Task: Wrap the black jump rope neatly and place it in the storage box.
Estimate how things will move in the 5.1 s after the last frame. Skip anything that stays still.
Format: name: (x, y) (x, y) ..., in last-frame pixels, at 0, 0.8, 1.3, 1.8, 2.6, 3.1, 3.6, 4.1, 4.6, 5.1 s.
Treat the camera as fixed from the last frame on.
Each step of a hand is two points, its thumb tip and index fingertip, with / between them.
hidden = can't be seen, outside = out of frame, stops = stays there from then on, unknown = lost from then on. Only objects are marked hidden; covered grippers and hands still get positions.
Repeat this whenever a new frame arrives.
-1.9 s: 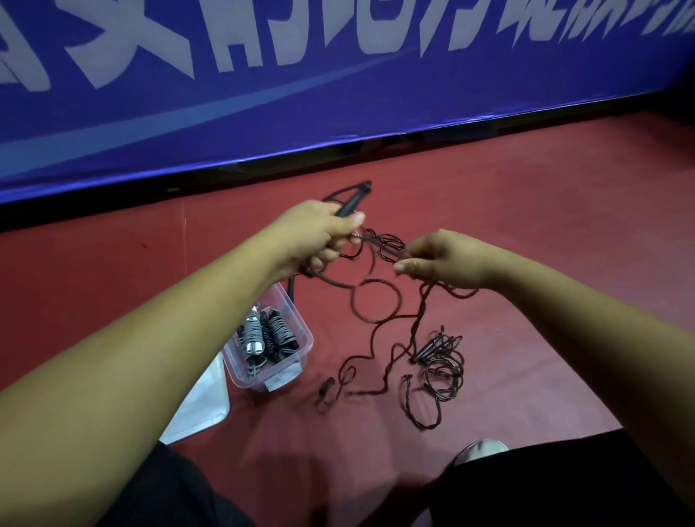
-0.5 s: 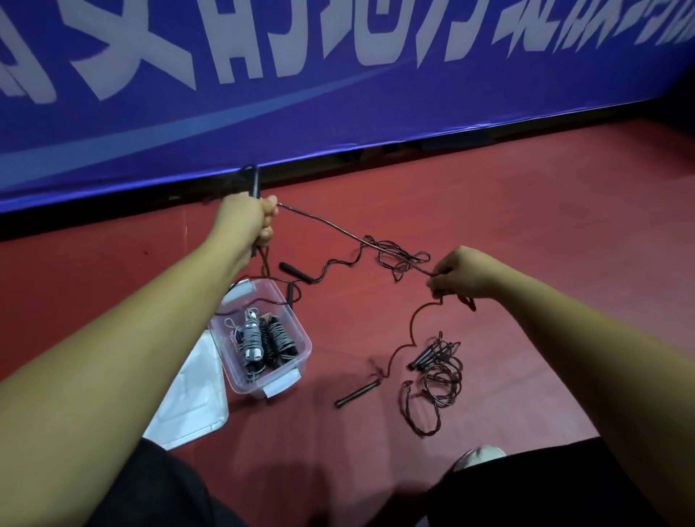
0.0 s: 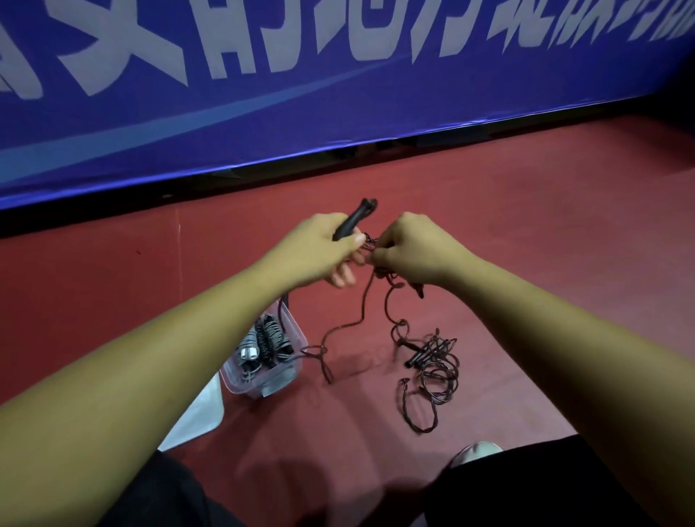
black jump rope: (367, 285) (347, 280) (347, 278) (382, 306) (312, 236) (325, 258) (352, 299) (331, 243) (365, 294) (336, 246)
left hand: (361, 237)/(361, 245) (312, 201)/(309, 215) (316, 243)/(315, 249) (389, 249)/(385, 258) (234, 225)/(237, 218) (286, 223)/(284, 232) (349, 227)/(344, 235) (273, 246)/(269, 252) (348, 223)/(345, 230) (289, 228)/(292, 234)
right hand: (370, 253)/(380, 266) (400, 265)/(406, 267) (403, 265)/(405, 278) (375, 283)/(376, 272) (434, 272)/(430, 271) (373, 272)/(379, 282) (367, 238)/(380, 259) (394, 242)/(399, 265) (372, 244)/(381, 261) (393, 268)/(398, 289)

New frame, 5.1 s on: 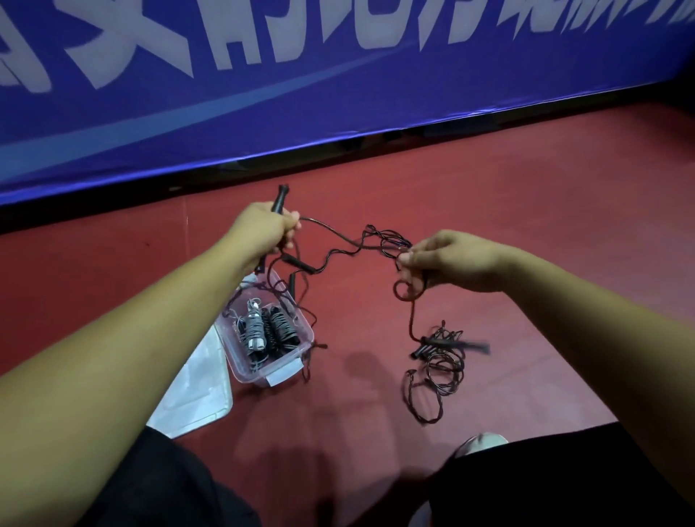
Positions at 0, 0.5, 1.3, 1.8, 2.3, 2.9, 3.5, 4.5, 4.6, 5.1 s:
black jump rope: (342, 237) (376, 276) (368, 290) (354, 280) (359, 285) (374, 261) (382, 206) (333, 207) (336, 192) (324, 229)
left hand: (295, 219)/(298, 226) (368, 218)/(362, 230) (323, 220)/(320, 238) (385, 261)/(392, 269) (393, 281)/(390, 279) (376, 266)/(399, 271) (390, 227)/(386, 231) (289, 169)/(290, 171) (287, 167)/(291, 169) (295, 150)/(319, 148)
right hand: (399, 260)/(403, 280) (382, 235)/(396, 253) (403, 221)/(399, 226) (415, 204)/(419, 214) (380, 232)/(377, 252) (393, 222)/(399, 226) (420, 165)/(416, 191) (364, 228)/(355, 245) (373, 217)/(363, 233) (341, 254)/(339, 272)

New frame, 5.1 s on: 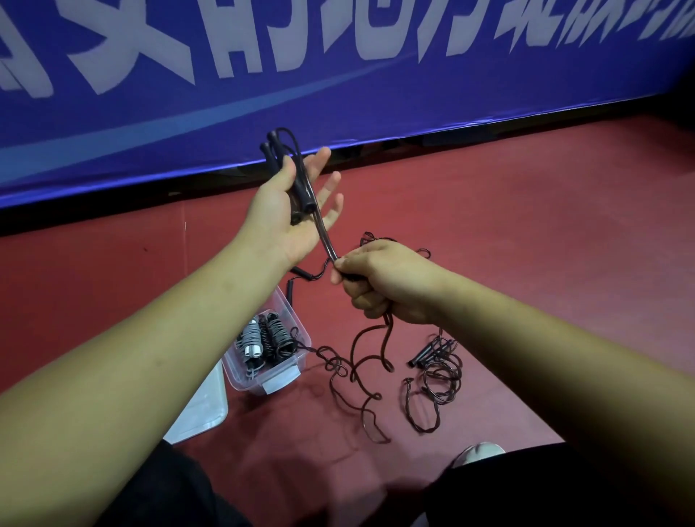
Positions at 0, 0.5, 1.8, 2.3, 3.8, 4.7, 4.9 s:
black jump rope: (324, 237) (321, 244) (395, 243) (352, 203) (399, 255) (350, 215) (346, 220)
left hand: (296, 159)/(320, 158) (314, 160)/(316, 175) (391, 249)/(388, 284) (367, 218)/(351, 228) (386, 286)/(378, 288) (353, 209)/(358, 220) (341, 209)/(342, 220)
right hand: (340, 263)/(338, 280) (334, 257)/(336, 281) (419, 207)/(427, 226) (398, 232)/(403, 250) (419, 220)/(432, 235) (416, 228)/(414, 250) (413, 235)/(420, 249)

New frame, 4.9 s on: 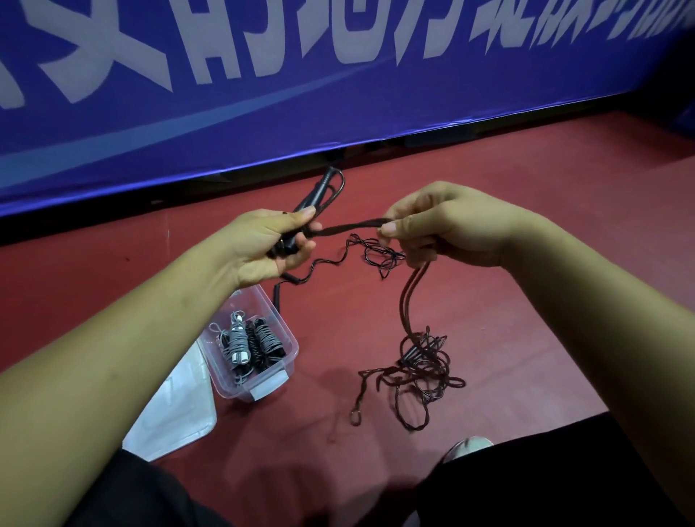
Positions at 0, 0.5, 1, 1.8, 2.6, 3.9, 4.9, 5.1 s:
black jump rope: (320, 223) (361, 242) (347, 209) (316, 212) (373, 268) (308, 192) (353, 278) (351, 233)
left hand: (316, 212)/(318, 222) (368, 282)/(341, 285) (354, 234)/(355, 204) (318, 235)/(301, 221) (367, 296)/(368, 274) (309, 207)/(309, 195) (342, 299)/(336, 297) (344, 262)/(340, 262)
right hand: (386, 235)/(392, 249) (368, 205)/(380, 217) (369, 216)/(373, 235) (370, 245)/(383, 263) (366, 217)/(380, 217) (366, 240)/(361, 254) (384, 199)/(390, 215) (382, 207)/(390, 229)

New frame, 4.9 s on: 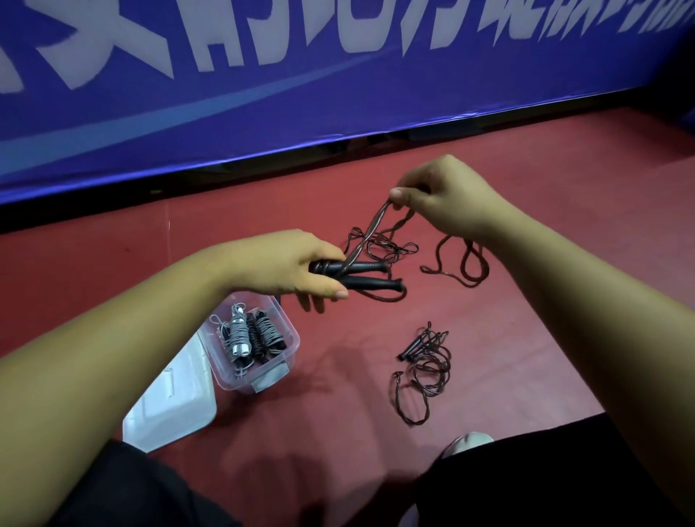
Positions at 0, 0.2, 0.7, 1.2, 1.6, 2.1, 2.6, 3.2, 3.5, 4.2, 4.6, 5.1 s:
black jump rope: (358, 272) (358, 225) (306, 212) (256, 204) (282, 214) (326, 276) (323, 216) (271, 192) (265, 193) (347, 279) (335, 210) (275, 211)
left hand: (348, 293)/(341, 290) (350, 255)/(346, 255) (313, 194)/(324, 196) (261, 182)/(252, 194) (286, 225)/(273, 221) (316, 299)/(310, 284) (321, 247)/(324, 240) (276, 194)/(264, 196) (276, 207)/(255, 194) (350, 302)/(330, 289) (342, 208)/(346, 200) (290, 183)/(291, 199)
right hand: (391, 191)/(397, 208) (389, 199)/(396, 222) (363, 222)/(365, 247) (365, 264)/(366, 267) (389, 244)/(364, 229) (379, 195)/(386, 211) (384, 236)/(386, 249) (363, 257)/(361, 262) (363, 245)/(349, 257) (384, 194)/(388, 209) (386, 211)/(390, 230) (361, 245)/(375, 261)

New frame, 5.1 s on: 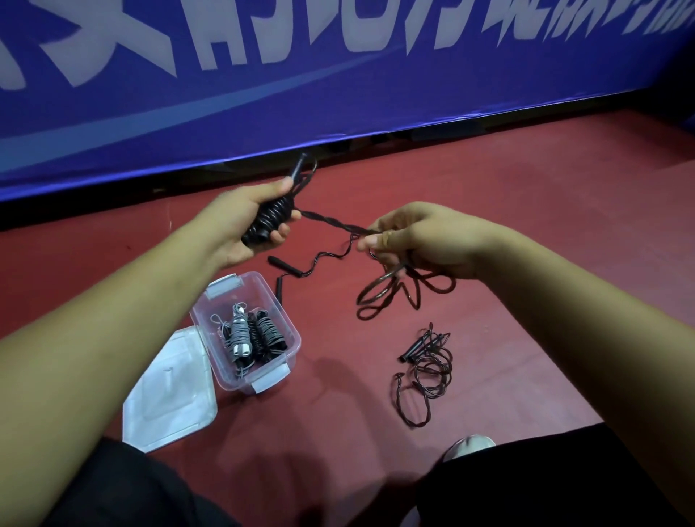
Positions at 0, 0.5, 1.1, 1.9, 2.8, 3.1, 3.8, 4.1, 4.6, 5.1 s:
black jump rope: (278, 211) (266, 194) (357, 290) (326, 216) (273, 199) (295, 230) (367, 285) (351, 230) (315, 208) (328, 238)
left hand: (294, 182)/(295, 199) (274, 196)/(262, 193) (369, 320)/(352, 297) (338, 198)/(347, 184) (284, 203)/(270, 190) (299, 245)/(290, 223) (378, 296)/(366, 290) (367, 233)/(374, 182) (327, 214)/(319, 196) (332, 253)/(326, 230)
right hand: (365, 246)/(379, 262) (367, 241)/(357, 249) (388, 186)/(382, 198) (384, 245)/(385, 263) (360, 239)/(364, 261) (358, 217)/(363, 245) (402, 187)/(404, 210) (396, 243)/(396, 256) (363, 241)/(361, 261) (359, 252)/(363, 267)

